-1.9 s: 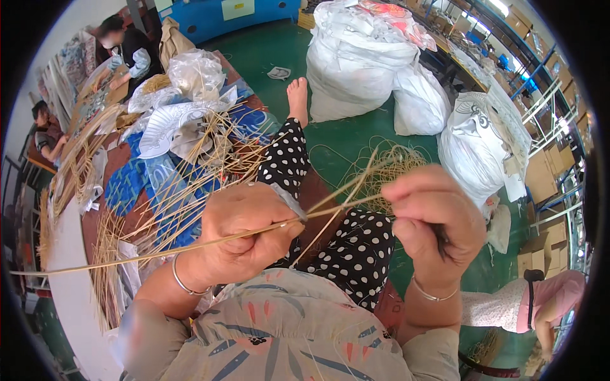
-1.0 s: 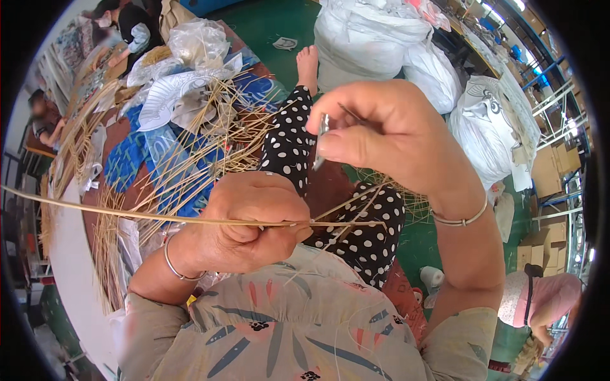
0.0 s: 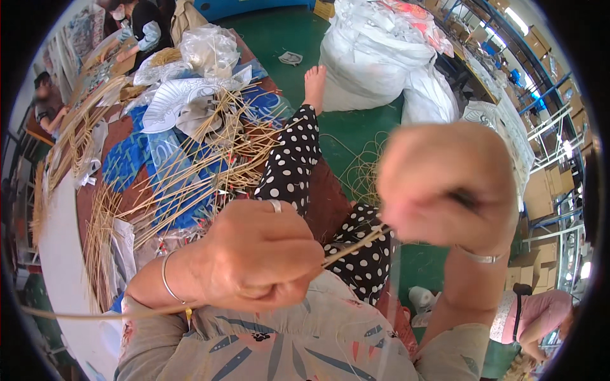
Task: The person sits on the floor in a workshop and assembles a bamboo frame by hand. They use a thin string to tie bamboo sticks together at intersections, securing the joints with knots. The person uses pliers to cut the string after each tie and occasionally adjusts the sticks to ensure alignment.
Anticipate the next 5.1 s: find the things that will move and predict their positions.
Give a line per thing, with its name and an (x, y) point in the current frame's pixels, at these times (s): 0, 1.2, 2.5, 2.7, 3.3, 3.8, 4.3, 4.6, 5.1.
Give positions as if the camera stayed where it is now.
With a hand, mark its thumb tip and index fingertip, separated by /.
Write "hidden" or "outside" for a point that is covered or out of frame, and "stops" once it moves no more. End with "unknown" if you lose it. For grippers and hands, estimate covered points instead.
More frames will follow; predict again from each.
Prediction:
bamboo stick frame: (326, 261) (341, 268) (318, 255) (291, 223) (368, 187) (392, 305) (340, 189) (377, 283) (365, 247)
purple-handled snips: (462, 198) (362, 339) (503, 221) (487, 230) (434, 253) (423, 327) (380, 254) (385, 265) (392, 285)
thin white string: (393, 295) (338, 321) (329, 315) (348, 295) (401, 229) (379, 340) (346, 277) (379, 328) (361, 304)
left hand: (298, 257)/(306, 261) (308, 269)/(317, 272) (313, 262)/(318, 257) (270, 235)/(274, 225) (350, 200)/(358, 198) (364, 298)/(376, 293) (336, 193)/(341, 193) (363, 282)/(368, 276) (349, 256)/(357, 248)
right hand: (390, 247)/(384, 229) (360, 278)/(371, 275) (513, 229)/(504, 210) outside (388, 279)/(378, 277) (373, 304)/(388, 290) (342, 253)/(354, 245) (379, 353)/(381, 329) (355, 251)/(366, 246)

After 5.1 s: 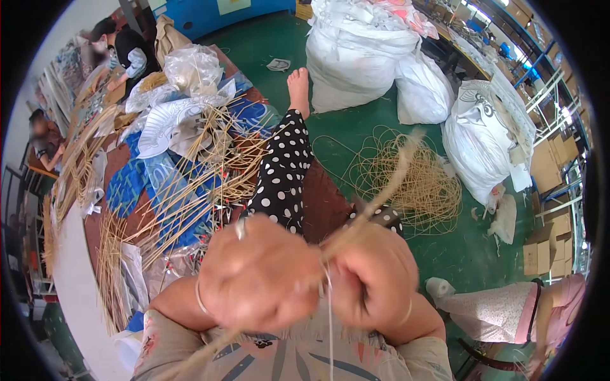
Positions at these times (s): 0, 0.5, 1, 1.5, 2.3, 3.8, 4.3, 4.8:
bamboo stick frame: (326, 255) (303, 205) (316, 224) (316, 230) (312, 218) (258, 189) (267, 207) (276, 212)
purple-handled snips: (364, 293) (334, 280) (359, 251) (356, 247) (330, 227) (428, 197) (428, 189) (421, 197)
thin white string: (331, 314) (306, 293) (300, 305) (306, 309) (311, 312) hidden (346, 370) (346, 370)
left hand: (312, 265)/(314, 257) (300, 217)/(298, 207) (313, 245)/(313, 218) (315, 252)/(316, 223) (310, 238)/(308, 216) (239, 185)/(252, 180) (247, 202)/(260, 198) (254, 204)/(265, 202)
right hand: (320, 259)/(330, 253) (306, 291)/(305, 287) (325, 256)/(347, 223) (320, 251)/(349, 219) (315, 237)/(337, 216) (394, 204)/(390, 192) (398, 188)/(382, 160) (412, 204)/(378, 195)

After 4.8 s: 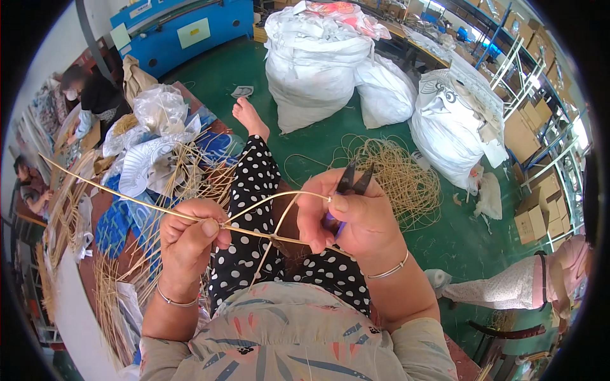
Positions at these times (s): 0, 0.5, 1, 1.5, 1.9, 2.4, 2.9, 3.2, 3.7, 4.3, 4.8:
bamboo stick frame: (225, 226) (228, 225) (226, 230) (222, 231) (223, 231) (226, 239) (234, 213) (241, 201) (238, 204) (233, 207) (222, 214)
purple-handled snips: (347, 192) (347, 196) (347, 183) (351, 195) (360, 204) (368, 207) (375, 198) (384, 186) (380, 189) (377, 187) (367, 189)
left hand: (211, 223)/(222, 221) (213, 223)/(223, 221) (212, 228)/(223, 225) (206, 230)/(219, 225) (206, 229)/(217, 225) (211, 239)/(218, 235) (217, 232)/(225, 205) (215, 231)/(213, 199) (220, 263)/(201, 240) (260, 243)/(255, 207) (252, 230)/(253, 216)
right hand: (338, 200)/(306, 199) (327, 218)/(305, 201) (327, 194)/(309, 176) (329, 211)/(315, 196) (328, 221)/(313, 196) (334, 207)/(323, 198) (343, 192)/(332, 190) (358, 178)/(345, 177) (352, 182)/(341, 181) (350, 183)/(338, 181) (338, 187)/(327, 186)

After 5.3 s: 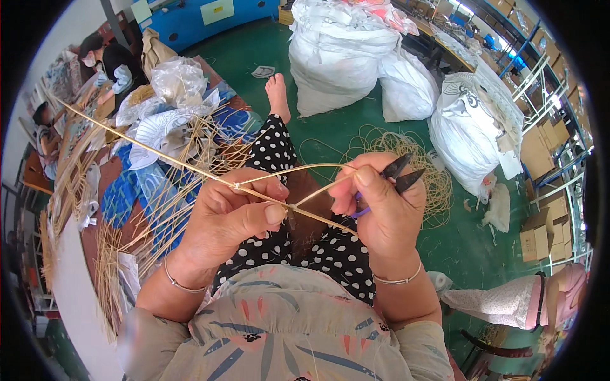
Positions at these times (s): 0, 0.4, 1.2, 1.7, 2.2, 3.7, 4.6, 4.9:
bamboo stick frame: (237, 186) (246, 187) (311, 251) (306, 253) (314, 257) (342, 273) (350, 272) (187, 231)
purple-handled snips: (395, 177) (386, 188) (364, 227) (376, 216) (371, 220) (409, 241) (386, 231) (371, 227)
thin white string: (313, 357) (313, 357) (313, 357) (313, 357) (313, 357) (347, 310) (335, 302) (331, 302)
left hand: (279, 210)/(280, 190) (263, 223)/(249, 209) (312, 225)/(307, 221) (309, 221)/(311, 218) (313, 231)/(316, 223) (314, 257)/(322, 248) (310, 253)/(325, 243) (304, 250)/(325, 235)
right hand: (364, 170)/(352, 167) (351, 179)/(344, 179) (329, 215)/(333, 207) (341, 217)/(336, 208) (334, 220)/(338, 213) (364, 252)/(364, 244) (347, 233)/(352, 222) (336, 246)/(343, 240)

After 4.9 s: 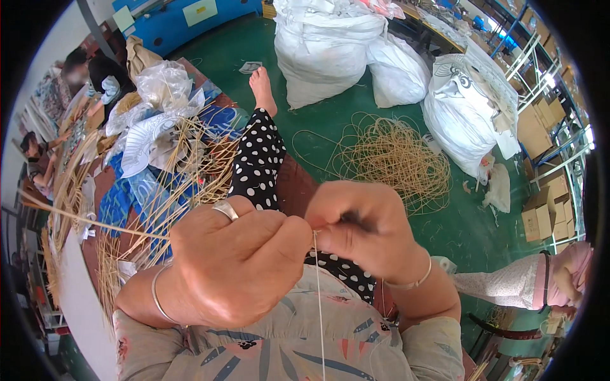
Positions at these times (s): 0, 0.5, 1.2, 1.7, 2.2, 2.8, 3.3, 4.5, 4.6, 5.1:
bamboo stick frame: (157, 236) (165, 227) (167, 247) (314, 228) (265, 279) (192, 229) (315, 238) (188, 215) (187, 216) (179, 216)
purple-handled snips: (353, 219) (359, 241) (354, 212) (376, 286) (392, 338) (339, 210) (391, 307) (326, 222) (329, 222) (340, 232)
thin white string: (319, 300) (323, 313) (316, 309) (354, 221) (351, 308) (323, 293) (334, 269) (314, 289) stops
left hand: (280, 248)/(298, 231) (286, 268)/(301, 253) (284, 247)/(312, 214) (292, 212)/(309, 192) (289, 294)/(312, 286) (291, 218)/(302, 200) (287, 215)/(304, 201) (281, 227)/(299, 204) (280, 216)/(296, 195) (288, 207)/(301, 189)
right hand: (314, 242)/(322, 235) (330, 253)/(335, 238) (320, 234)/(324, 229) (362, 304)/(347, 312) (325, 316)/(346, 281) (309, 211)/(312, 204) (338, 363)/(345, 337) (304, 225)/(313, 211) (300, 219)/(311, 208) (303, 224)/(315, 213)

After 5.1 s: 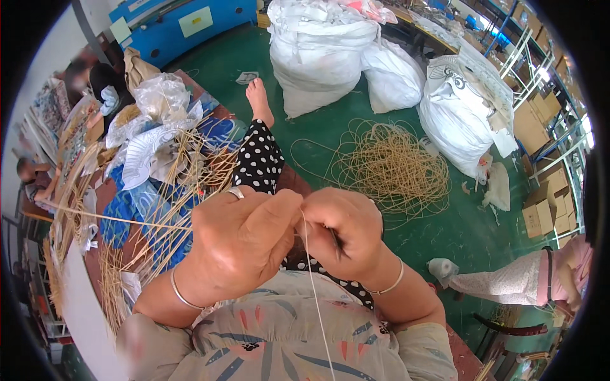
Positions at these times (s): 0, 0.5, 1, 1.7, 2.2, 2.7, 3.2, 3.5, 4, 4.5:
bamboo stick frame: (183, 229) (297, 260) (301, 254) (300, 253) (300, 252) (315, 238) (297, 242) (263, 224) (258, 192) (253, 183)
purple-handled snips: (336, 240) (346, 198) (331, 202) (329, 202) (350, 192) (349, 197) (371, 201) (388, 179) (414, 170) (393, 159)
thin white string: (315, 295) (317, 296) (322, 294) (325, 294) (336, 365) (336, 365) (336, 365) (336, 365) (336, 365) hidden
left hand: (286, 218)/(297, 201) (285, 214)/(301, 201) (291, 209)/(309, 203) (291, 207)/(308, 201) (290, 210)/(306, 201) (292, 212)/(303, 198) (298, 209)/(300, 200) (284, 223)/(267, 206) (299, 241)/(300, 219) (298, 217)/(303, 214)
right hand: (301, 234)/(312, 222) (337, 208)/(356, 178) (327, 210)/(345, 186) (326, 211)/(342, 185) (334, 204)/(350, 174) (317, 207)/(326, 202) (340, 203)/(349, 207) (357, 182)/(362, 193) (385, 166)/(382, 174) (371, 158)/(365, 156)

